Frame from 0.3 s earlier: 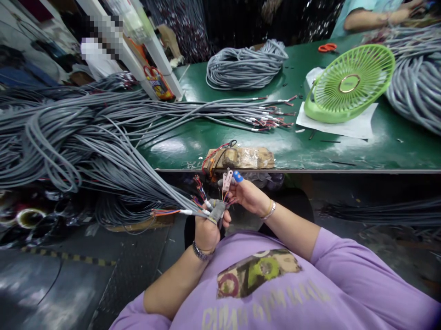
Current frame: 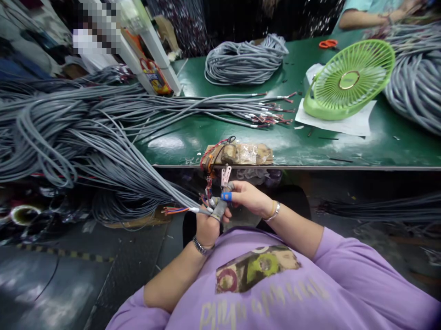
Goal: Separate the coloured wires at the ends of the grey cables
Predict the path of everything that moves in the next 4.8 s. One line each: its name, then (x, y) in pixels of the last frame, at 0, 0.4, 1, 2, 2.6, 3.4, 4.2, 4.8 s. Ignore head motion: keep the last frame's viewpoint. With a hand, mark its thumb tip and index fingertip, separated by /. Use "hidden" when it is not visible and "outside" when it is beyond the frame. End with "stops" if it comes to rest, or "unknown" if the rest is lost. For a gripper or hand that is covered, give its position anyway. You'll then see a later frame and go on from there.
right hand: (221, 198)/(227, 196) (223, 200)/(226, 200) (230, 190)/(227, 195) (225, 189)/(228, 195) (230, 161)/(222, 175) (223, 198)/(225, 198) (222, 200)/(227, 199) (235, 164)/(226, 180)

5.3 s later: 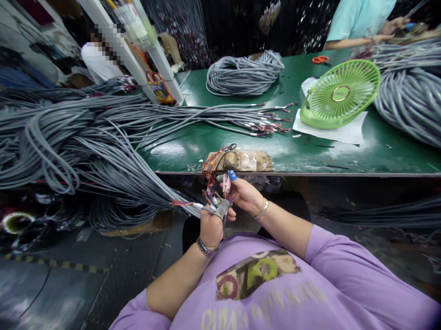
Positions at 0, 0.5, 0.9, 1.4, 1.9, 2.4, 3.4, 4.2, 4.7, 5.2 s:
left hand: (229, 201)/(230, 208) (224, 208)/(228, 215) (228, 210)/(231, 219) (229, 209)/(231, 217) (223, 206)/(225, 211) (221, 204)/(224, 210) (219, 207)/(221, 211) (228, 200)/(229, 207) (225, 204)/(227, 212) (225, 199)/(226, 205)
right hand: (229, 167)/(223, 181) (234, 172)/(226, 190) (225, 204)/(228, 204) (231, 205)/(235, 204) (226, 202)/(230, 202) (225, 200)/(228, 203) (230, 188)/(234, 192) (230, 165)/(224, 179) (230, 168)/(222, 178) (231, 168)/(223, 182)

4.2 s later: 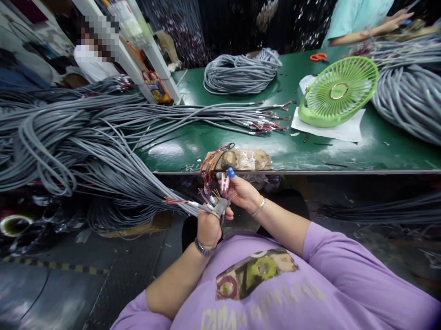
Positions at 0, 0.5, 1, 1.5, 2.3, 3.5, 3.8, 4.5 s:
left hand: (226, 200)/(227, 207) (223, 203)/(226, 211) (224, 199)/(225, 205) (223, 201)/(226, 207) (219, 204)/(221, 209) (223, 201)/(225, 205) (221, 202)/(225, 207) (222, 209)/(226, 216)
right hand: (228, 164)/(222, 179) (228, 168)/(220, 178) (229, 168)/(221, 182) (228, 168)/(222, 179) (228, 172)/(221, 180) (229, 169)/(222, 180) (231, 168)/(223, 179) (229, 193)/(225, 201)

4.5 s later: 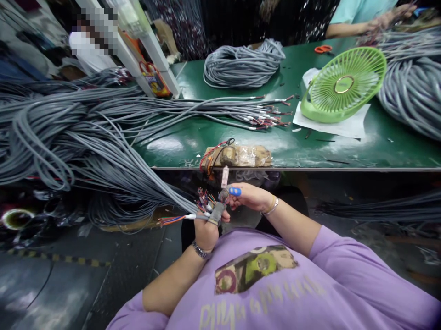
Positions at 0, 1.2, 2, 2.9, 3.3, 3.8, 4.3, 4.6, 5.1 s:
left hand: (221, 205)/(225, 212) (223, 209)/(226, 216) (216, 199)/(219, 203) (218, 201)/(221, 206) (222, 204)/(224, 210) (218, 202)/(219, 204) (223, 199)/(226, 203) (227, 196)/(228, 201) (225, 199)/(226, 204)
right hand: (229, 189)/(225, 197) (216, 201)/(220, 203) (220, 199)/(224, 199) (217, 199)/(223, 199) (214, 195)/(219, 198) (221, 191)/(226, 193) (230, 168)/(224, 181) (228, 165)/(220, 176) (233, 162)/(219, 176)

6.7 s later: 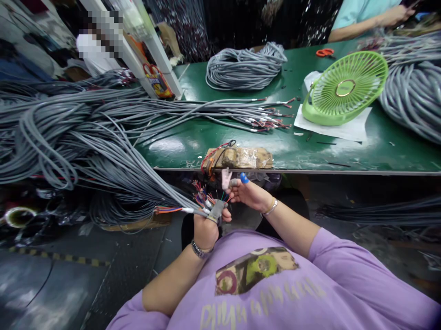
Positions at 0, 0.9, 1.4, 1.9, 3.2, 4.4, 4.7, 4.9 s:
left hand: (221, 202)/(223, 206) (223, 198)/(224, 202) (232, 209)/(232, 215) (221, 201)/(225, 205) (227, 206)/(228, 212) (220, 201)/(222, 204) (224, 199)/(227, 203) (227, 197)/(229, 202)
right hand: (239, 171)/(228, 187) (231, 166)/(220, 178) (223, 201)/(227, 202) (232, 170)/(225, 185) (224, 197)/(227, 197) (228, 189)/(234, 192) (227, 175)/(226, 184) (230, 169)/(226, 182)

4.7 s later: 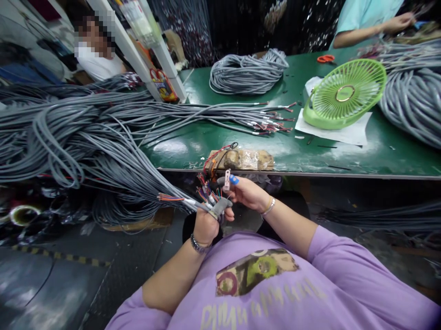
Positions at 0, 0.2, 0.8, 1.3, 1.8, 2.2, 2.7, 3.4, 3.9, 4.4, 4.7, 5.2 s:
left hand: (226, 200)/(229, 203) (229, 197)/(231, 202) (228, 202)/(230, 206) (223, 196)/(225, 197) (226, 198)/(228, 200) (220, 203)/(225, 205) (222, 207)/(226, 210) (220, 213)/(228, 214) (231, 216)/(230, 230) (227, 210)/(228, 218) (223, 207)/(225, 213) (225, 211)/(226, 218)
right hand: (229, 176)/(228, 185) (232, 170)/(228, 184) (236, 166)/(224, 181) (232, 168)/(225, 182) (233, 167)/(220, 180) (243, 172)/(232, 183) (235, 197)/(233, 197) (227, 217)/(231, 213) (221, 209)/(228, 207) (227, 210)/(230, 208) (225, 210)/(230, 210) (219, 208)/(223, 205)

